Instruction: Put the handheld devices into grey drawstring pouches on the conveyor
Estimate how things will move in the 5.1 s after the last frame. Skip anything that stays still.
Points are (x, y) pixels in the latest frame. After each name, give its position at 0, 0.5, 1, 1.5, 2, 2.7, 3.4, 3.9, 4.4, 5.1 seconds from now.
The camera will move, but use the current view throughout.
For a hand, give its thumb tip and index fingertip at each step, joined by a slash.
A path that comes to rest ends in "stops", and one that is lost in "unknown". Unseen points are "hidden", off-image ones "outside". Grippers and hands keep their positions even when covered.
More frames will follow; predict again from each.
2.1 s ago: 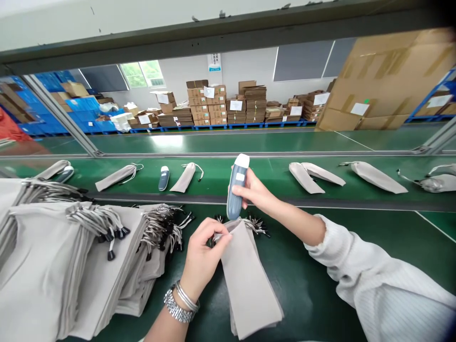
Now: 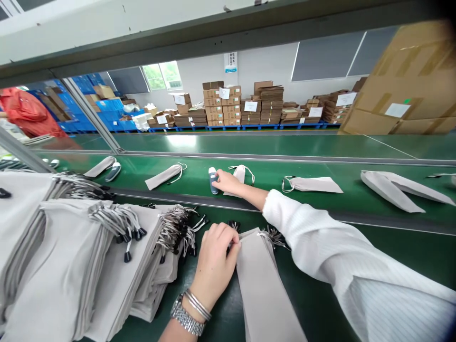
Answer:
blue and white handheld device: (213, 181) (236, 176) (256, 243) hidden hidden hidden hidden hidden hidden hidden
grey drawstring pouch: (265, 290) (267, 291) (272, 306) (307, 250) (323, 184) stops
left hand: (234, 243)/(237, 249) (242, 241)/(238, 245) (244, 246)/(235, 249) (235, 234)/(231, 231) (261, 256)/(266, 253) (262, 262)/(267, 263) (267, 270)/(266, 265) (266, 270)/(266, 267) (265, 270)/(266, 267) (262, 267)/(266, 267)
right hand: (214, 185)/(215, 178) (227, 181)/(229, 174) (258, 246)/(240, 238) (374, 153)/(359, 154) (281, 177)/(278, 159) (259, 213)/(254, 212) (256, 217)/(252, 217) (256, 217)/(252, 217) (257, 217)/(252, 217) (259, 214)/(253, 214)

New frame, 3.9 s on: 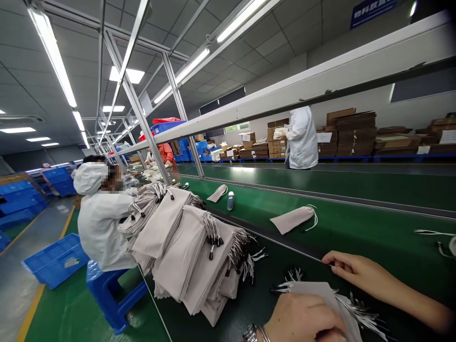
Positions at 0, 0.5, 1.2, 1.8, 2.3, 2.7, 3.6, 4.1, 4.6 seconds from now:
left hand: (346, 341)/(346, 338) (345, 341)/(346, 338) (339, 331)/(347, 336) (345, 341)/outside outside outside outside outside (307, 302)/(317, 294)

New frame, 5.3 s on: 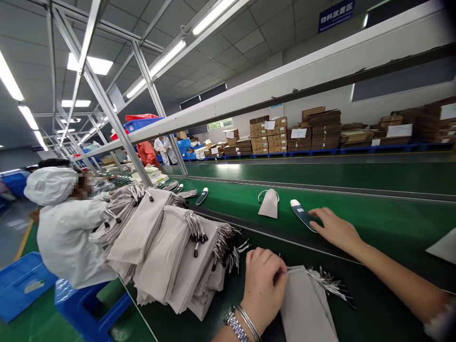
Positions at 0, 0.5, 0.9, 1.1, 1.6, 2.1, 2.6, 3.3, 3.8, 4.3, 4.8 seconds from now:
blue and white handheld device: (303, 215) (312, 213) (298, 224) (298, 228) hidden hidden hidden hidden hidden hidden hidden
grey drawstring pouch: (305, 306) (316, 312) (308, 307) (315, 313) (323, 289) (389, 249) (432, 223) (432, 223) hidden hidden hidden
grey drawstring pouch: hidden hidden hidden hidden hidden (313, 315) (313, 315) (313, 315) (313, 315) (316, 308) (329, 310)
left hand: (276, 274)/(285, 277) (296, 290)/(298, 287) (300, 278)/(290, 279) (297, 276)/(287, 278) (250, 237)/(245, 244) (283, 257)/(281, 257) (276, 262)/(277, 254) (291, 284)/(299, 284) (288, 286)/(296, 282) (284, 283)/(291, 282) (288, 277)/(293, 284)
right hand: (311, 221)/(309, 215) (309, 219)/(312, 214) (291, 229)/(291, 200) (283, 253)/(283, 207) (308, 229)/(309, 229) (383, 170)/(384, 160) (300, 226)/(293, 226) (296, 239)/(291, 241) stops

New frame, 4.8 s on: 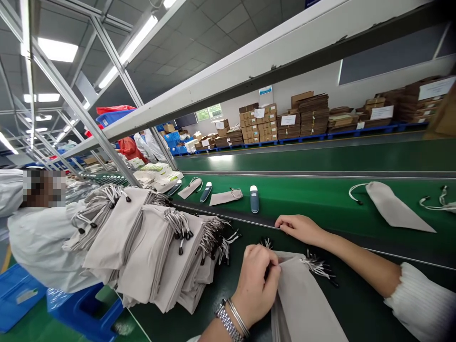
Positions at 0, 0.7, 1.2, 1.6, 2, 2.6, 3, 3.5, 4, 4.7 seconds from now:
blue and white handheld device: (254, 199) (254, 199) (254, 199) (254, 199) (290, 207) (271, 211) hidden hidden hidden hidden
blue and white handheld device: (206, 192) (206, 192) (206, 192) (206, 192) (206, 192) (206, 192) (206, 192) (206, 192) (206, 192) (280, 196)
grey drawstring pouch: (305, 302) (305, 306) (304, 304) (304, 305) (308, 306) (302, 307) (298, 303) (326, 239) (408, 189) (408, 189)
left hand: (272, 266)/(277, 272) (280, 273)/(284, 277) (283, 276)/(287, 281) (284, 277)/(289, 284) (286, 282)/(293, 289) (282, 267)/(278, 269) (263, 251)/(257, 257) (266, 257)/(265, 244) (271, 261)/(279, 255) (277, 258)/(278, 266)
right hand: (283, 226)/(278, 230) (283, 226)/(278, 229) (283, 226)/(278, 229) (287, 213)/(281, 213) (290, 203)/(300, 194) (279, 203)/(283, 185) (270, 249)/(260, 247) (342, 167)/(343, 159) (291, 194)/(286, 188) (273, 194)/(276, 191)

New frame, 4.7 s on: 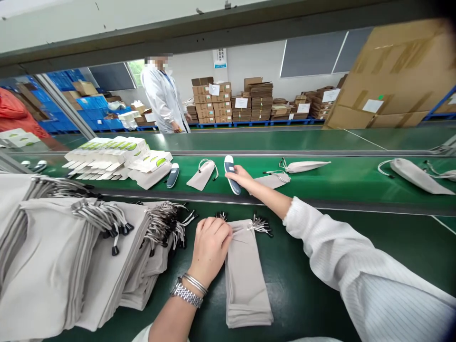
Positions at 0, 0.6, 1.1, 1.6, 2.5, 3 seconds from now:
blue and white handheld device: (232, 175) (236, 216) hidden hidden hidden hidden
blue and white handheld device: (172, 176) (172, 176) (172, 176) (172, 176) (213, 176) (235, 195)
grey drawstring pouch: (246, 266) (240, 261) hidden hidden (290, 167) (290, 167)
grey drawstring pouch: hidden hidden hidden (244, 259) (244, 259) (242, 269)
left hand: (230, 232)/(231, 239) (224, 235)/(216, 242) unknown
right hand: (226, 174)/(230, 171) (230, 217)/(228, 215) (262, 189)/(254, 187) (291, 143)/(285, 133) (211, 183)/(217, 173) (234, 190)/(237, 173)

